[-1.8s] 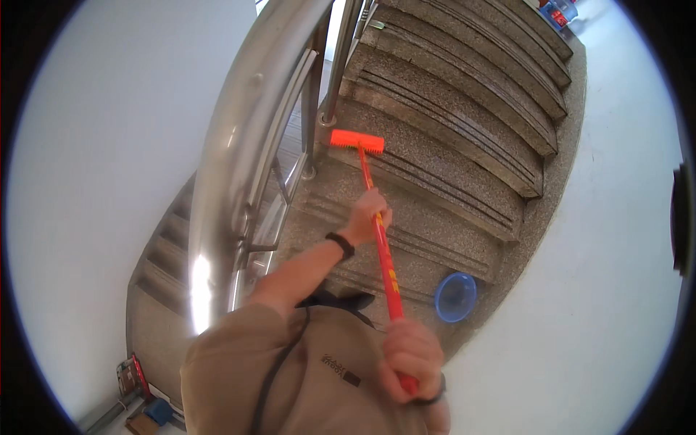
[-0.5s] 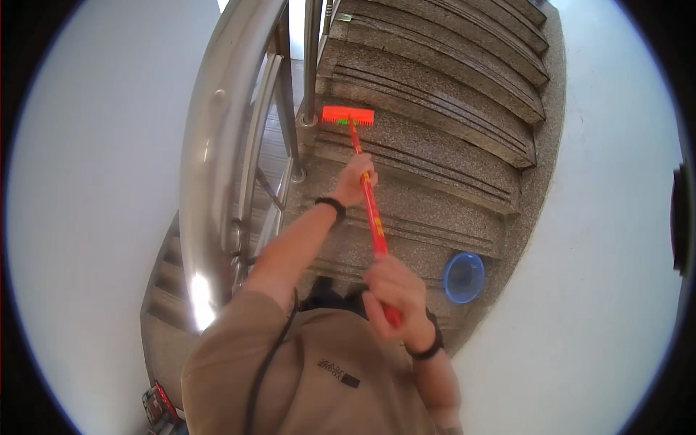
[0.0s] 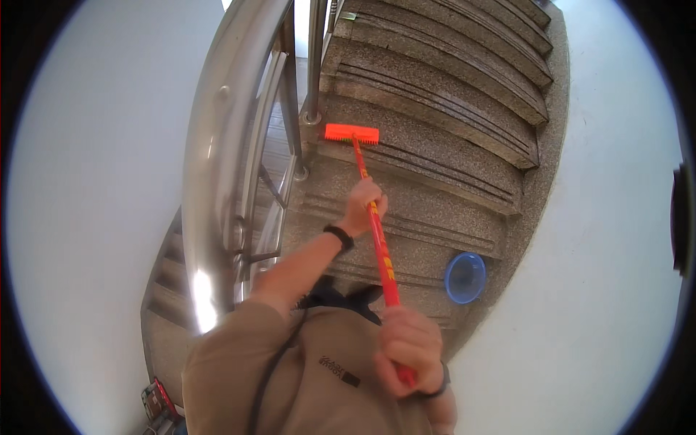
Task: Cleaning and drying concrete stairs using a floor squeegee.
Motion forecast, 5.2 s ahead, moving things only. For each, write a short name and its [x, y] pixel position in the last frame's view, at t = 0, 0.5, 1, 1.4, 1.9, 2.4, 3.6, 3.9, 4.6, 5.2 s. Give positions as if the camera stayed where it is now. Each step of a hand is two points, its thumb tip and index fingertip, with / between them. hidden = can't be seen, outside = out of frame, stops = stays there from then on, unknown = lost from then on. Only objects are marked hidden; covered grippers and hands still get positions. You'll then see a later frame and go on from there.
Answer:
orange floor brush with red handle: [376, 224] [381, 203] [381, 244] [383, 207] [408, 249] [403, 234] [407, 211] [430, 241] [420, 198] [441, 254]
left hand: [382, 195]/[374, 201] [382, 175]/[375, 178] [385, 213]/[377, 219] [382, 184]/[377, 184] [395, 220]/[389, 222] [387, 203]/[384, 201] [402, 204]/[398, 203] [423, 242]/[420, 242] [411, 187]/[409, 184] [428, 248]/[424, 248]
right hand: [380, 350]/[393, 354] [391, 304]/[398, 309] [388, 379]/[403, 382] [383, 306]/[393, 312] [419, 371]/[435, 373] [420, 334]/[433, 339] [422, 330]/[436, 331] [471, 385]/[475, 380] [436, 294]/[441, 292] [468, 386]/[477, 384]

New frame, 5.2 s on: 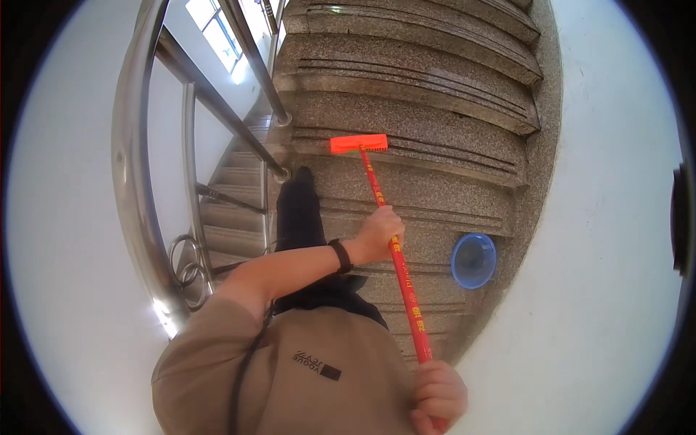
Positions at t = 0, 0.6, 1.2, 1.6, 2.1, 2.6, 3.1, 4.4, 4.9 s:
orange floor brush with red handle: [396, 250] [383, 187] [384, 243] [353, 184] [358, 209] [347, 205] [336, 189] [327, 231] [367, 246]
left hand: [399, 240]/[393, 241] [385, 174]/[380, 172] [387, 232]/[380, 233] [357, 171]/[351, 169] [362, 195]/[355, 193] [351, 189]/[343, 190] [343, 174]/[338, 172] [326, 205]/[319, 204] [357, 219]/[351, 216]
right hand: [411, 409]/[425, 408] [386, 301]/[391, 301] [411, 401]/[422, 398] [358, 297]/[373, 300] [378, 344]/[395, 345] [368, 339]/[383, 340] [342, 303]/[357, 305] [355, 356]/[374, 356] [393, 373]/[414, 377]

